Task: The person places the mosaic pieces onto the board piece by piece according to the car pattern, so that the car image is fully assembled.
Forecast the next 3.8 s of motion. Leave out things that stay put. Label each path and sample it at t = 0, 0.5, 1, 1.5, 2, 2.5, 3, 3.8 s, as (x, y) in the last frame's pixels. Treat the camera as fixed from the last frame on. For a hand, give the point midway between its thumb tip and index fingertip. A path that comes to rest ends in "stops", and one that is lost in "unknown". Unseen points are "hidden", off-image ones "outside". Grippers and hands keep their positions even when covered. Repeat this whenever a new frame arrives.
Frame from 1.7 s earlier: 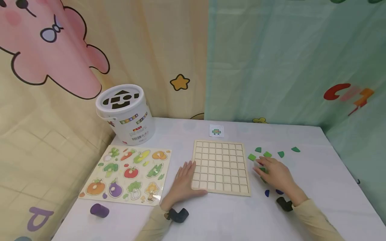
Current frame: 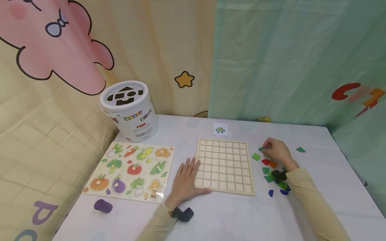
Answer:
dark green quarter-circle tile: (262, 149) (239, 147) (218, 154) stops
right hand: (263, 149) (238, 149) (218, 153) (214, 153) (215, 153) (215, 154) (221, 156) (257, 156)

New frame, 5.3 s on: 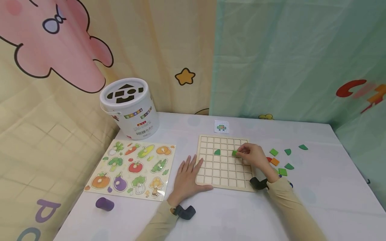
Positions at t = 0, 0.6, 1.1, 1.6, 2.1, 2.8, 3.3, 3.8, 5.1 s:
light green square tile: (235, 153) (224, 152) stops
right hand: (237, 154) (225, 152) (225, 152) (225, 153) (228, 156) (284, 149) (292, 153) (290, 152) (286, 154)

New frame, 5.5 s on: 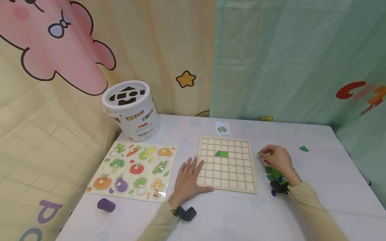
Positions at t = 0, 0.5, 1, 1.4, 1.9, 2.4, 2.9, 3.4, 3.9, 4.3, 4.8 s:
dark green quarter-circle tile: (260, 154) (236, 155) (231, 154) stops
dark green quarter-circle tile: (304, 149) (304, 149) (304, 149) (304, 149) (304, 149) (304, 149) (304, 149) (305, 148) (303, 150) (299, 153) (295, 150)
right hand: (261, 155) (237, 153) (231, 154) (232, 155) (233, 157) (235, 160) (274, 148) (303, 146) (304, 151) (303, 156) (296, 153)

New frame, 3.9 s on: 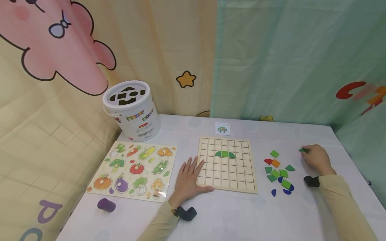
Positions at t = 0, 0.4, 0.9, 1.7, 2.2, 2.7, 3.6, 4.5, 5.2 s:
dark green quarter-circle tile: (303, 150) (300, 152) (295, 150) (238, 157) (218, 160) (210, 160) stops
right hand: (305, 151) (303, 156) (296, 153) (239, 156) (218, 158) (210, 158) (210, 158) (214, 159) (262, 151)

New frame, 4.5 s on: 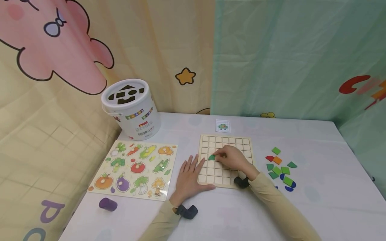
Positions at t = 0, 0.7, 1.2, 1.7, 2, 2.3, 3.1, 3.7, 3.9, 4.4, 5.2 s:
light green square tile: (276, 151) (276, 150) (276, 150) (276, 149) (269, 147) (246, 149) (219, 157) stops
right hand: (214, 157) (263, 149) (276, 151) (276, 151) (269, 148) (245, 152) (218, 158) (219, 157) (218, 157) (219, 159) (253, 155)

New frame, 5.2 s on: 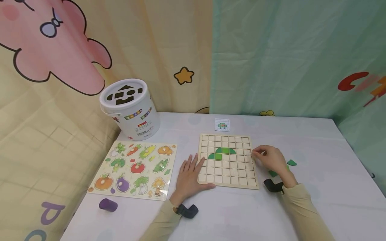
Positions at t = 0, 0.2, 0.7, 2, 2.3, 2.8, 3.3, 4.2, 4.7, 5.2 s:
orange square tile: (277, 158) (277, 158) (277, 158) (241, 155) (229, 156) (226, 156) stops
right hand: (253, 154) (266, 154) (277, 159) (241, 157) (229, 157) (225, 156) (226, 157) (225, 156) (226, 157) (229, 156)

